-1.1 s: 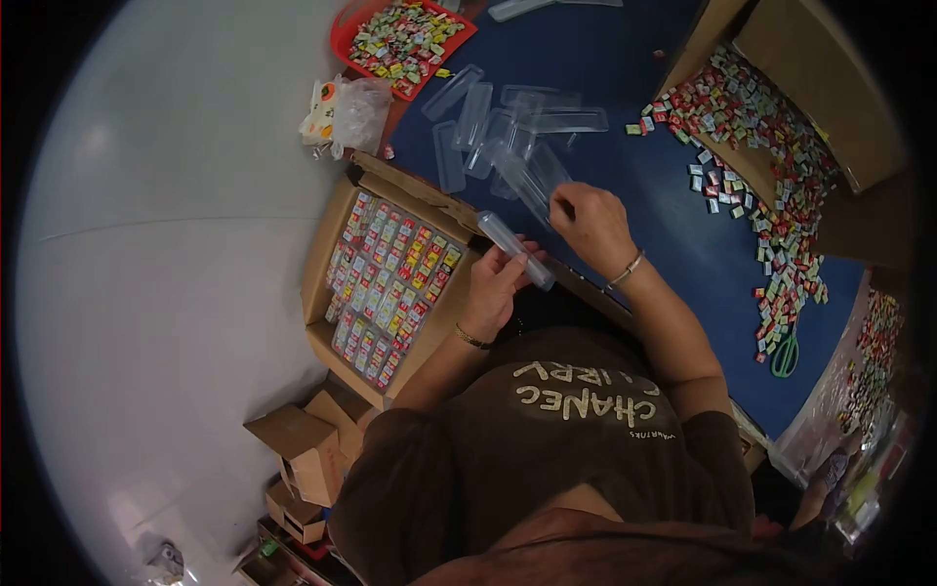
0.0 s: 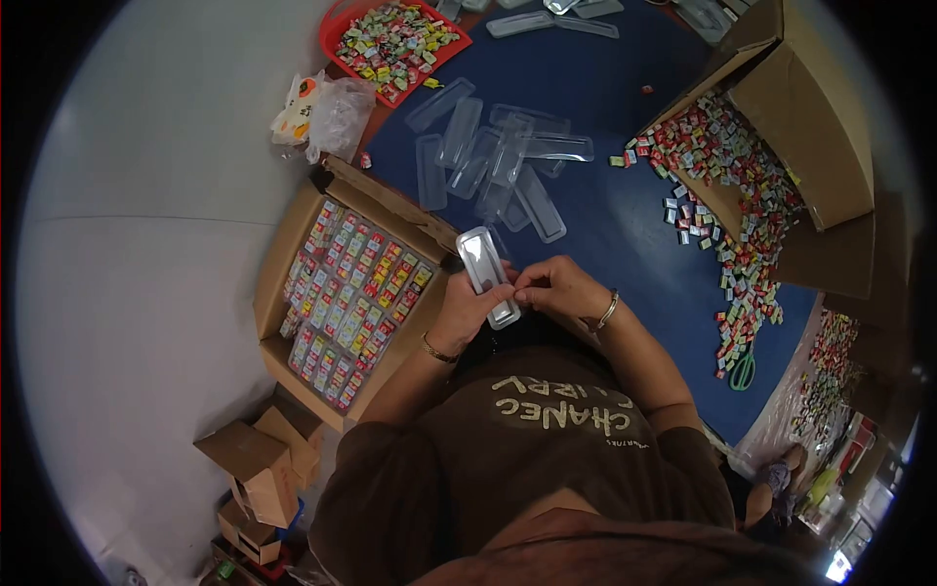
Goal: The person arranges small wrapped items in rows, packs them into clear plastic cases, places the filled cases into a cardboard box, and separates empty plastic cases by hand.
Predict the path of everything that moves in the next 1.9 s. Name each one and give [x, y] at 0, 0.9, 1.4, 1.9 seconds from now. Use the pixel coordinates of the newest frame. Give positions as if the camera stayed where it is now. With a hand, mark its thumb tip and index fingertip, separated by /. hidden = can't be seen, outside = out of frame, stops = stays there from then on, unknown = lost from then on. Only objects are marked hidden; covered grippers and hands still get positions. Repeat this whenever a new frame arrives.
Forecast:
stack of clear plastic cases: [488, 275] [460, 243] [473, 253] [459, 248]
left hand: [509, 285]/[506, 264] [480, 253]/[487, 240] [488, 275]/[487, 267] [476, 277]/[478, 259]
right hand: [517, 299]/[517, 299] [486, 283]/[483, 265] [496, 287]/[495, 282] [499, 270]/[496, 268]

